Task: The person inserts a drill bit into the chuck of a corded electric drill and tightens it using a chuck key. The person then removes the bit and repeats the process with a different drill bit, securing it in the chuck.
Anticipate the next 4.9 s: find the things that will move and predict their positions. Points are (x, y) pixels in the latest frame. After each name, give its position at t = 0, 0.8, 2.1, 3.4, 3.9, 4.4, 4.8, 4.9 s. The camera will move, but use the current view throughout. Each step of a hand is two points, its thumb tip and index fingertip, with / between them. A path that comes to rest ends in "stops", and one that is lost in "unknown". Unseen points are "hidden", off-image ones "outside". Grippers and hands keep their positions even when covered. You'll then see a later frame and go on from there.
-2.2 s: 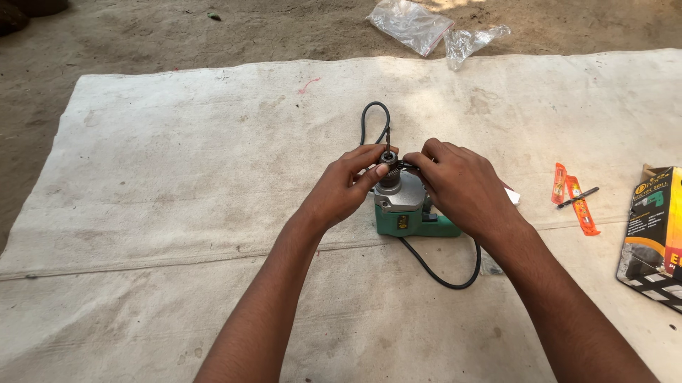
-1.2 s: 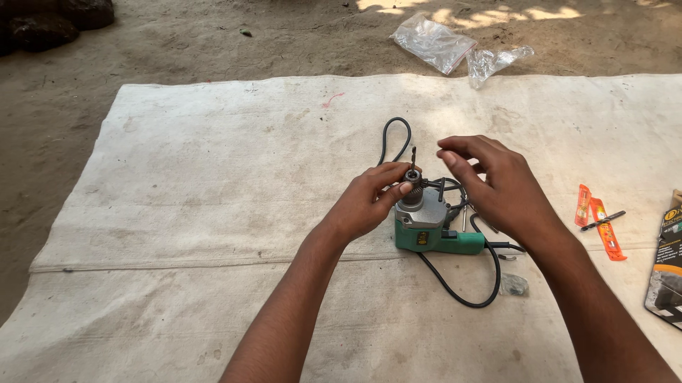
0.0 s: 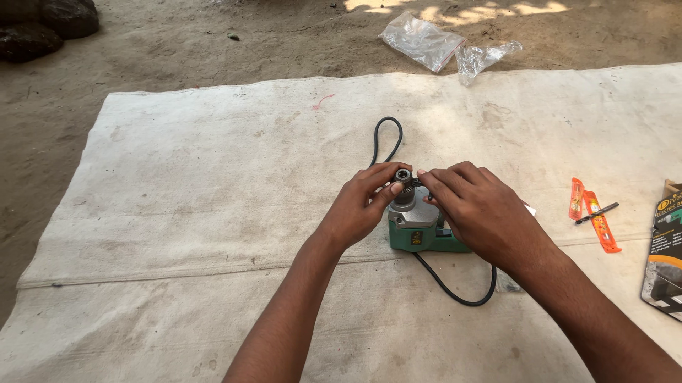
black T-handled chuck key: (419, 182) (423, 183) (433, 177) (424, 185) (435, 186) (429, 186) stops
right hand: (434, 205)/(424, 174) (432, 197)/(430, 173) (436, 176)/(449, 154) (442, 197)/(438, 174) (453, 187)/(454, 160) (434, 172)/(432, 209) (445, 210)/(446, 177) (438, 197)/(444, 186)

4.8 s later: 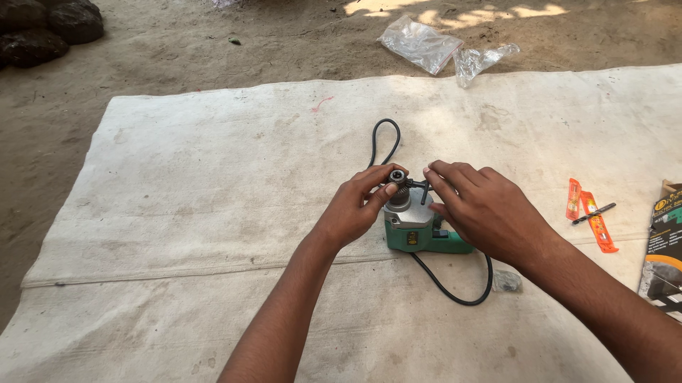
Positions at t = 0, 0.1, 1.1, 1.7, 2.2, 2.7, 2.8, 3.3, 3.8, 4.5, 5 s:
black T-handled chuck key: (423, 186) (420, 184) (421, 185) (415, 183) (419, 190) (415, 187) (413, 184) (419, 190) (417, 184) (412, 185) (409, 183)
right hand: (435, 210)/(437, 177) (429, 198)/(435, 187) (422, 173)/(423, 210) (433, 197)/(421, 176) (424, 178)/(429, 217) (414, 196)/(424, 197) (422, 187)/(418, 216) (433, 199)/(426, 169) (421, 173)/(410, 207) (412, 168)/(408, 203) (414, 206)/(417, 173)

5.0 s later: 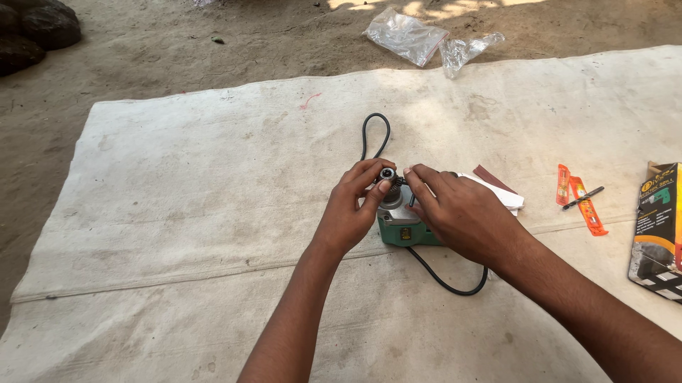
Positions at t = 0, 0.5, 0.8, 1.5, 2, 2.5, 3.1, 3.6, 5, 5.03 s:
black T-handled chuck key: (406, 183) (419, 184) (410, 182) (418, 183) (420, 182) (416, 179) (420, 179) (417, 175) (401, 167) (399, 166)
left hand: (390, 182)/(396, 166) (391, 182)/(399, 168) (393, 183)/(399, 169) (393, 179)/(399, 165) (397, 179)/(402, 164) (395, 176)/(400, 165) (397, 176)/(399, 162) (394, 173)/(398, 160) (386, 169)/(391, 156) (385, 169)/(391, 156)
right hand: (412, 206)/(414, 172) (433, 169)/(427, 195) (425, 202)/(418, 174) (431, 201)/(426, 163) (421, 164)/(422, 208) (417, 190)/(425, 175) (426, 193)/(427, 156) (418, 159)/(416, 198) (401, 172)/(412, 172) (403, 168)/(411, 178)

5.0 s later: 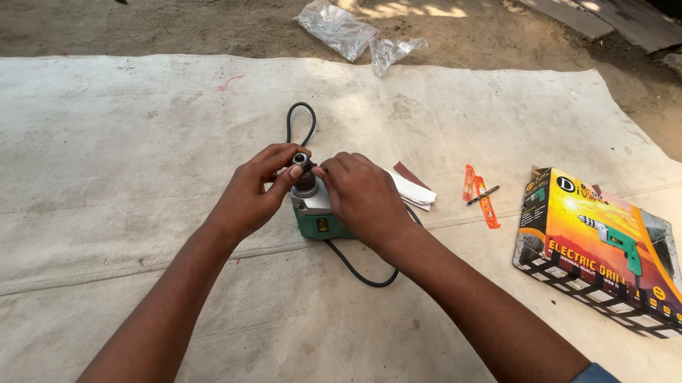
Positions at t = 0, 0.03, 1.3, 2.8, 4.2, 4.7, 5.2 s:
black T-handled chuck key: (317, 168) (315, 167) (321, 165) (331, 172) (333, 173) (334, 175) (327, 173)
right hand: (316, 173)/(328, 174) (318, 169)/(327, 180) (327, 151)/(334, 142) (343, 165)/(354, 153) (347, 172)/(353, 202) (338, 163)/(333, 202) (336, 187)/(342, 171)

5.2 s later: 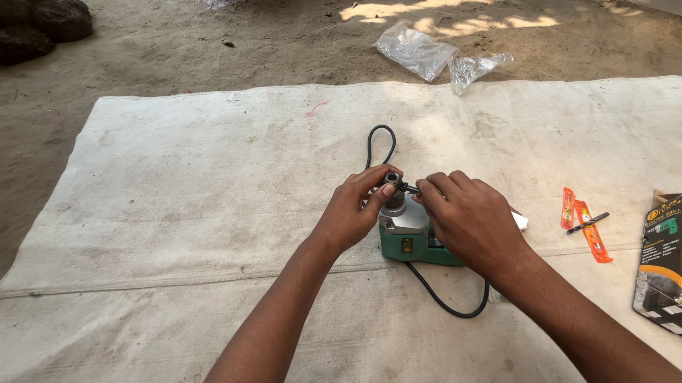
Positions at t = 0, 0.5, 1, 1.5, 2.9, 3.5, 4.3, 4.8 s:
right hand: (422, 204)/(428, 188) (438, 197)/(437, 206) (421, 181)/(421, 217) (415, 207)/(418, 180) (423, 211)/(428, 180) (434, 188)/(436, 194) (425, 182)/(417, 217) (428, 186)/(411, 222)

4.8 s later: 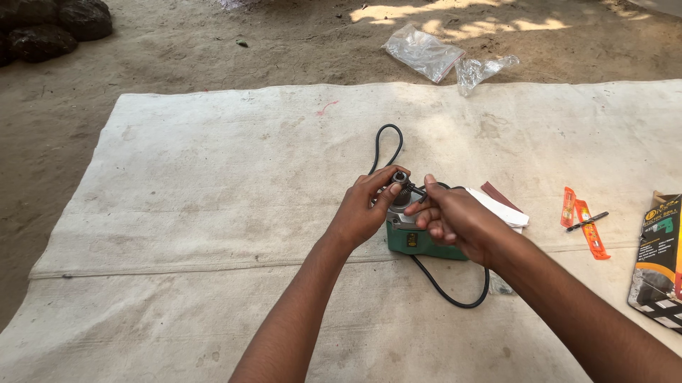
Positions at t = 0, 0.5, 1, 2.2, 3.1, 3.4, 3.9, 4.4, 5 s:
green corded electric drill: (411, 227) (416, 228) (413, 226) (403, 229) (397, 228) (396, 230) (398, 222) stops
black T-handled chuck key: (420, 191) (420, 191) (426, 194) (415, 181) (413, 182) (412, 185) (414, 171) (410, 184) (405, 184)
left hand: (399, 185)/(401, 170) (401, 189)/(405, 174) (402, 185)/(407, 171) (412, 195)/(406, 175) (406, 207)/(402, 185) (404, 207)/(404, 184) (398, 192)/(402, 174) (394, 175)/(397, 164) (393, 178)/(399, 168)
right hand: (429, 180)/(414, 214) (421, 205)/(441, 202) (434, 187)/(432, 209) (419, 174)/(415, 192) (418, 175)/(412, 194) (418, 177)/(413, 196) (419, 166)/(415, 177) (411, 193)/(417, 185) (406, 192)/(410, 189)

